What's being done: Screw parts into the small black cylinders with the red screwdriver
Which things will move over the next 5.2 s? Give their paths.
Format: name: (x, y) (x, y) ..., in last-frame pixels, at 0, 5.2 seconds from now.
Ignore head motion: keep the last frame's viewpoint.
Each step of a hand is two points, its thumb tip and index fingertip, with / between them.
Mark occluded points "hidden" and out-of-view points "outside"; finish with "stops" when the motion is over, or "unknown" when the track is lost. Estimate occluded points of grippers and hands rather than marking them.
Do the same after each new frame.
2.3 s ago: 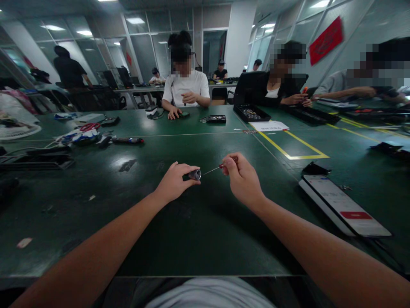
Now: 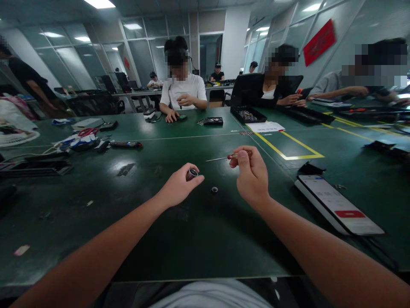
red screwdriver: (229, 157) (217, 167)
right hand: (242, 151)/(234, 153) (222, 157)/(217, 163)

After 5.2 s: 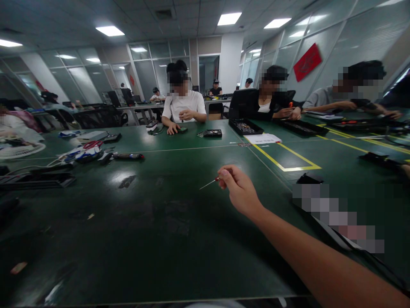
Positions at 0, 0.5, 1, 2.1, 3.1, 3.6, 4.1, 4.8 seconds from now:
small black cylinder: hidden hidden (75, 182) (192, 188) stops
right hand: (222, 170)/(217, 176) (220, 171)/(217, 177) (218, 173)/(215, 177) (220, 176)/(217, 174) (218, 178)/(216, 175) (217, 179)/(215, 176) (219, 178)/(216, 177) (221, 177)/(216, 179)

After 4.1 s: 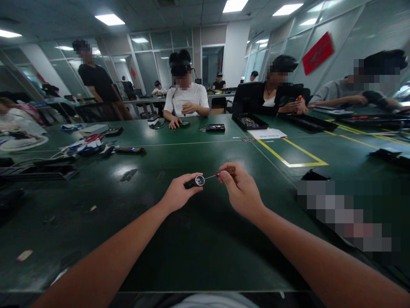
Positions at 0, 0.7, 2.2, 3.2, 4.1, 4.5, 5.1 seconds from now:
small black cylinder: (195, 182) (195, 183) (196, 182) (196, 185) (188, 177) (195, 179) (194, 180)
left hand: (201, 188)/(203, 174) (201, 189)/(204, 176) (201, 187)/(204, 175) (202, 189)/(205, 178) (193, 174)/(194, 170) (203, 183)/(202, 179) (202, 184)/(201, 183)
right hand: (222, 171)/(219, 171) (225, 171)/(219, 173) (235, 160)/(229, 165) (223, 170)/(221, 172) (228, 167)/(225, 170) stops

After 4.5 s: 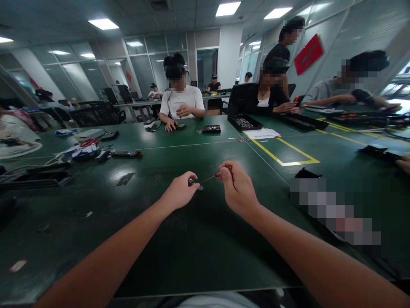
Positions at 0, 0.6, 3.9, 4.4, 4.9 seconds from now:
red screwdriver: (217, 175) (217, 175) (210, 184) stops
right hand: (222, 168)/(219, 171) (221, 169)/(217, 172) (210, 176)/(208, 180) stops

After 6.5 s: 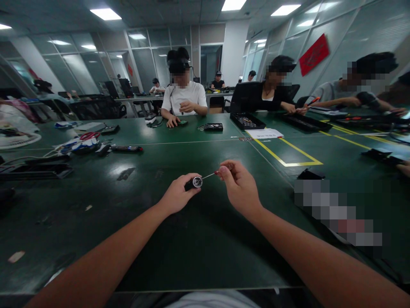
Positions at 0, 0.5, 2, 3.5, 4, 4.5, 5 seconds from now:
right hand: (221, 167)/(219, 166) (220, 169)/(219, 169) (217, 171)/(210, 170) (217, 171)/(212, 172) (229, 160)/(225, 167) (218, 171)/(214, 172) (222, 171)/(214, 172)

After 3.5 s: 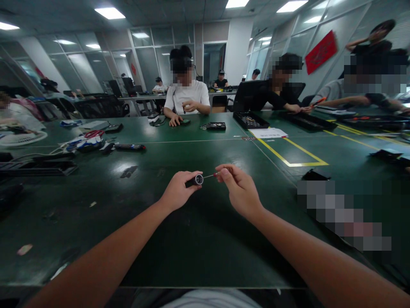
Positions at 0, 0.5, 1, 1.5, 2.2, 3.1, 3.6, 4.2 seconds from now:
right hand: (220, 170)/(215, 171) (232, 159)/(228, 166) (221, 170)/(217, 170) (225, 170)/(217, 170) (222, 168)/(218, 165) (222, 167)/(217, 172) (223, 167)/(216, 169) (221, 169)/(219, 169)

